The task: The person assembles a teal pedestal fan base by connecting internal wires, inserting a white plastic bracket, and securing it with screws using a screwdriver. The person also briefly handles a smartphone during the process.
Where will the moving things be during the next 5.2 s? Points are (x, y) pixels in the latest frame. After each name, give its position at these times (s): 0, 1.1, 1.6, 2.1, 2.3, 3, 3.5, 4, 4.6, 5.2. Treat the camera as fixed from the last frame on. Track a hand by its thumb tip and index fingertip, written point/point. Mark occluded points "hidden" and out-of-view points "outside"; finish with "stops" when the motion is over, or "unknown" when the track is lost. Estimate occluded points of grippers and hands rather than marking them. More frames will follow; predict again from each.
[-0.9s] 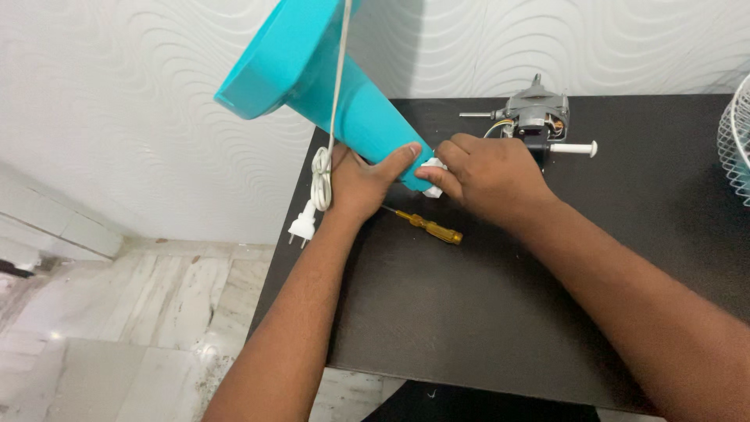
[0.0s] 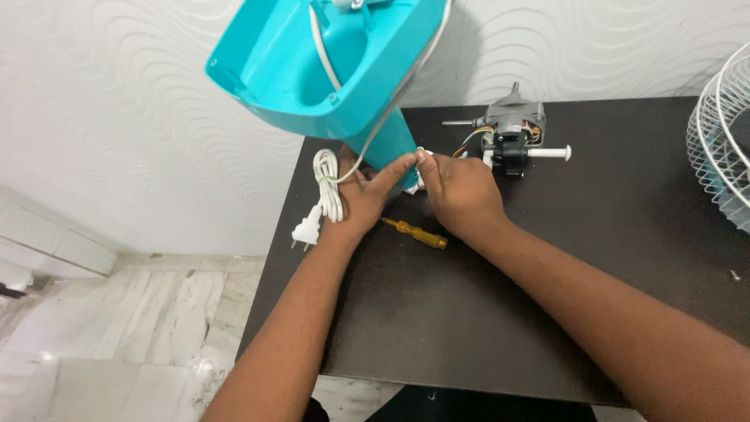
teal fan base: (334, 64) (389, 129) (428, 143) (395, 155) (362, 152) (356, 130) (365, 124) (391, 172) (433, 166) (427, 158)
white power cord with plug: (328, 188) (432, 285) (454, 299) (418, 298) (379, 285) (336, 262) (302, 267) (284, 282) (346, 322) (363, 314)
left hand: (411, 157)/(383, 138) (383, 201)/(400, 195) (383, 187)/(404, 181) (383, 184)/(406, 180) (380, 181)/(403, 177) (428, 186)/(436, 187) (394, 290)/(369, 264) (275, 274)/(248, 248) (327, 264)/(330, 256) (344, 273)/(338, 233)
right hand: (420, 154)/(430, 185) (434, 176)/(441, 174) (437, 170)/(433, 185) (456, 146)/(440, 161) (460, 142)/(437, 162) (468, 137)/(447, 159) (472, 138)/(447, 159) (466, 147)/(451, 165) (467, 129)/(452, 156) (462, 132)/(448, 146)

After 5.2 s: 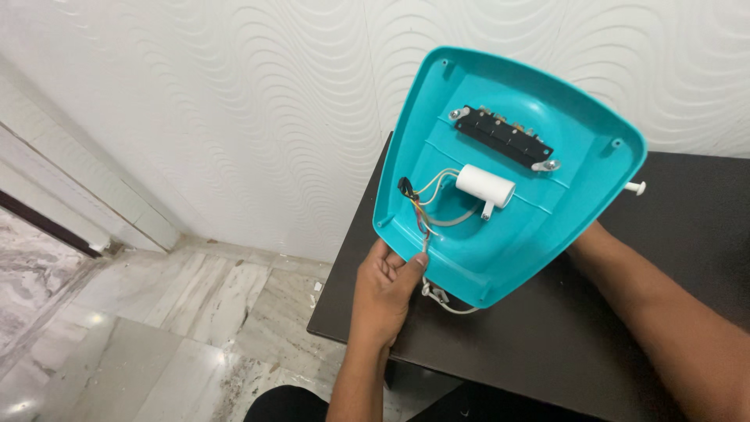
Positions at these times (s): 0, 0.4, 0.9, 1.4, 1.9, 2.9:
teal fan base: (498, 173) (480, 191) (510, 204) (520, 210) (522, 231) (523, 245)
white power cord with plug: (435, 293) (424, 307) (423, 318) (433, 310) (439, 311) (431, 324)
left hand: (425, 256)/(419, 224) (414, 257)/(411, 236) (421, 269)/(414, 243) (430, 270)/(419, 252) (441, 272)/(436, 260) (433, 284)/(431, 267)
right hand: (527, 156)/(511, 167) (567, 139)/(550, 144) (420, 309)/(415, 258) (448, 320)/(460, 251) outside outside

